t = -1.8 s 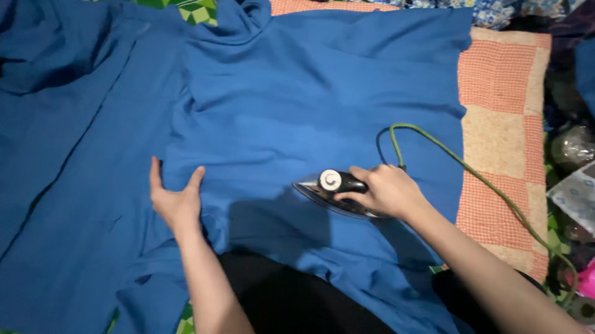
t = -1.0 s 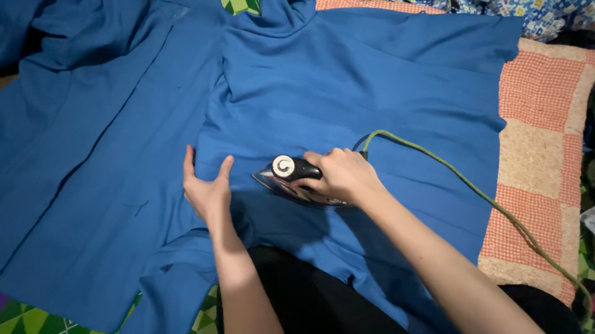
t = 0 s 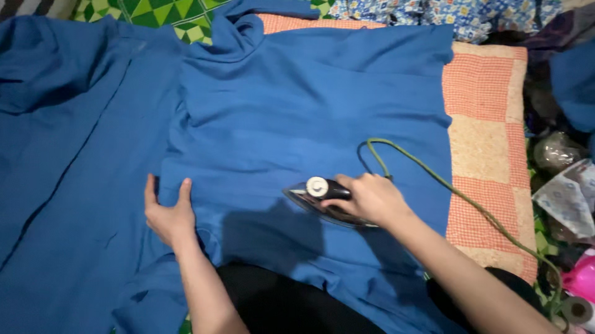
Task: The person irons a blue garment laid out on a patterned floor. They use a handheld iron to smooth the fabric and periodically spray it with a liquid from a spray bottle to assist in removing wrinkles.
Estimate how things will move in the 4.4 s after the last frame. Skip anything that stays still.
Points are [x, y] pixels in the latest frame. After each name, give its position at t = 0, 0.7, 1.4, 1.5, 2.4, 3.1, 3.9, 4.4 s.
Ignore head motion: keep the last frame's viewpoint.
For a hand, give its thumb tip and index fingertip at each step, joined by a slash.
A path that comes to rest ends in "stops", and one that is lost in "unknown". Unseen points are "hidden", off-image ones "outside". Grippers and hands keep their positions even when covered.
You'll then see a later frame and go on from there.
black handheld iron with green cord: [333, 200] [446, 222] [518, 199] [507, 187] [461, 143] [458, 136] [422, 129] [408, 134]
blue long-sleeved garment: [311, 153] [300, 155] [325, 128] [326, 125] [334, 121] [333, 121] [338, 118] [338, 118]
left hand: [190, 181]/[150, 176] [179, 182]/[134, 175] [434, 87]/[436, 83] [438, 86]/[438, 74] [413, 85]/[407, 75] [409, 96]/[406, 91] [226, 92]/[222, 89] [211, 88]/[209, 69]
right hand: [323, 205]/[337, 184] [446, 227]/[459, 206] [520, 198]/[543, 181] [511, 190]/[529, 177] [459, 142]/[474, 132] [461, 139]/[470, 126] [419, 131]/[431, 115] [408, 139]/[417, 124]

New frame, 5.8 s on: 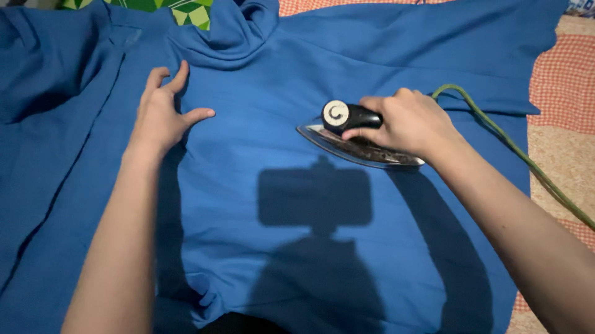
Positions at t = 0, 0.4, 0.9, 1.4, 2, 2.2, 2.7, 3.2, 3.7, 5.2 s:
black handheld iron with green cord: [358, 135] [337, 124] [307, 121] [282, 116] [289, 124] [314, 133] [369, 149] [474, 169] [553, 178] [292, 108]
blue long-sleeved garment: [344, 167] [341, 170] [338, 171] [339, 173] [334, 177] [336, 180] [331, 179] [325, 172] [331, 172] [320, 170]
left hand: [213, 117]/[182, 61] [214, 118]/[181, 62] [214, 117]/[178, 60] [202, 113]/[166, 63] [262, 201]/[261, 195] [261, 200]/[259, 195] [271, 202]/[269, 189] [274, 201]/[271, 193] [274, 205]/[274, 196] [282, 198]/[280, 195]
right hand: [343, 142]/[361, 114] [319, 123]/[345, 106] [286, 119]/[312, 98] [262, 113]/[286, 93] [273, 124]/[296, 105] [300, 134]/[320, 115] [362, 158]/[375, 129] [480, 174]/[491, 145] [559, 170]/[572, 161] [276, 105]/[298, 84]

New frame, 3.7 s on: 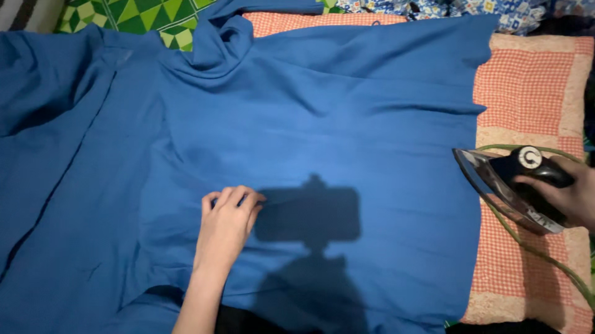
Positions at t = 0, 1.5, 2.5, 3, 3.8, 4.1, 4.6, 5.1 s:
black handheld iron with green cord: [516, 187] [281, 121] [263, 122] [334, 137] [464, 180] [512, 204] [560, 214] outside
blue long-sleeved garment: [311, 176] [304, 175] [305, 175] [309, 179] [321, 174] [325, 177] [349, 177] [349, 177]
left hand: [260, 207]/[261, 199] [268, 201]/[266, 198] [239, 200]/[240, 198] [240, 199]/[239, 198] [242, 205]/[241, 200] [245, 205]/[246, 202] [339, 216]/[337, 193] [403, 286]/[414, 258]
right hand: [519, 179]/[531, 171] [264, 118]/[284, 101] [243, 117]/[262, 98] [322, 128]/[344, 113] [459, 166]/[483, 154] [514, 189]/[537, 180] [570, 190]/[593, 201] outside

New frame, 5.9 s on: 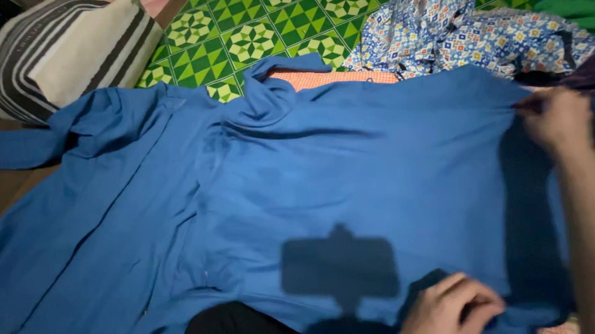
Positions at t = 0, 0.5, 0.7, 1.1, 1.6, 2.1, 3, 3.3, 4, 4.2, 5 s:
blue long-sleeved garment: [377, 190] [396, 196] [398, 208] [400, 224] [369, 242] [367, 234] [345, 213] [329, 205] stops
small clear spray bottle: hidden hidden hidden hidden hidden hidden [463, 309] [362, 245] [284, 203] [281, 196] [348, 213]
left hand: [489, 313]/[486, 314] outside [334, 333]/[345, 291] [273, 303]/[309, 272] outside/[304, 295] [285, 229]/[276, 208] [247, 202]/[238, 190] [237, 196]/[234, 185] stops
right hand: [518, 115]/[522, 106] [553, 129]/[556, 123] outside [566, 233]/[574, 233] [461, 270]/[466, 264] outside [507, 304]/[467, 258] [346, 247]/[363, 197] [278, 210]/[273, 186] [273, 201]/[270, 181] [335, 221]/[338, 198]

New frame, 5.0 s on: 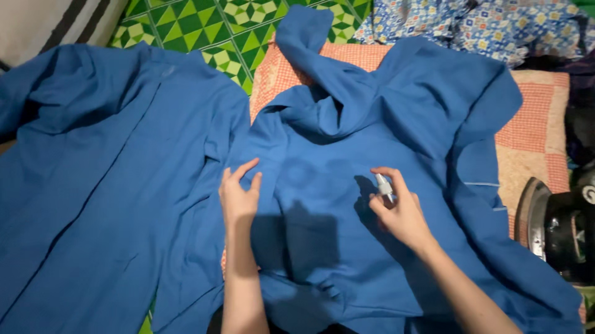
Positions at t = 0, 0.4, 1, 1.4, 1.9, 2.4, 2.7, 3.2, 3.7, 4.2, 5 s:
blue long-sleeved garment: [372, 186] [372, 186] [372, 186] [372, 186] [372, 186] [374, 161] [375, 162] [373, 169] stops
small clear spray bottle: [387, 191] [437, 207] [355, 188] [361, 194] [391, 182] [391, 147] [378, 129] [367, 138] [361, 126] [360, 129] [372, 126]
left hand: [259, 173]/[253, 158] [255, 169]/[253, 156] [254, 171]/[249, 155] [259, 172]/[237, 149] [311, 155]/[317, 152] [309, 103]/[330, 74] [297, 64]/[290, 46] [322, 95]/[316, 80] [317, 85]/[306, 56] [294, 77]/[303, 58] [318, 107]/[318, 101]
right hand: [373, 199]/[375, 176] [418, 208]/[424, 188] [342, 192]/[346, 172] [346, 205]/[347, 178] [376, 190]/[379, 162] [378, 153]/[384, 130] [367, 138]/[366, 113] [356, 146]/[356, 122] [355, 136]/[350, 113] [355, 139]/[349, 115] [361, 133]/[361, 112]

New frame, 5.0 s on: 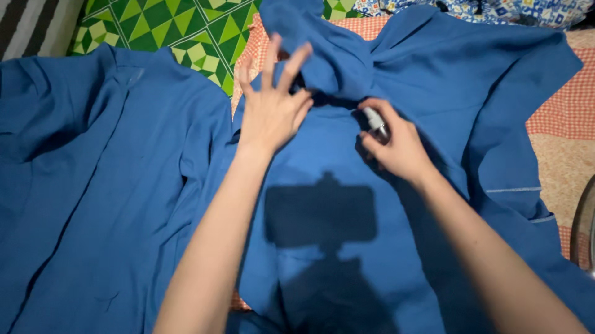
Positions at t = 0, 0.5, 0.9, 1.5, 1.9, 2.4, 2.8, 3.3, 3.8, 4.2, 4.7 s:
blue long-sleeved garment: [377, 186] [378, 186] [378, 189] [370, 188] [371, 186] [372, 184] [373, 188] [377, 209] [373, 217] [376, 213] [395, 190]
small clear spray bottle: [377, 126] [322, 129] [325, 127] [378, 137] [388, 141] [350, 126] [416, 160] [386, 244] [384, 257] [380, 256] [377, 255]
left hand: [308, 105]/[306, 99] [270, 108]/[314, 60] [269, 114]/[307, 64] [263, 118]/[307, 62] [263, 117]/[310, 61] [268, 115]/[303, 66] [266, 113]/[302, 68] [265, 248]/[217, 218] [264, 265]/[245, 222] [282, 264]/[242, 224] [311, 254]/[268, 211]
right hand: [363, 136]/[362, 109] [315, 140]/[312, 114] [318, 136]/[315, 111] [370, 144]/[371, 120] [379, 147]/[379, 121] [344, 135]/[340, 109] [410, 169]/[410, 141] [372, 255]/[364, 224] [373, 266]/[365, 238] [369, 267]/[364, 238] [361, 265]/[355, 235]

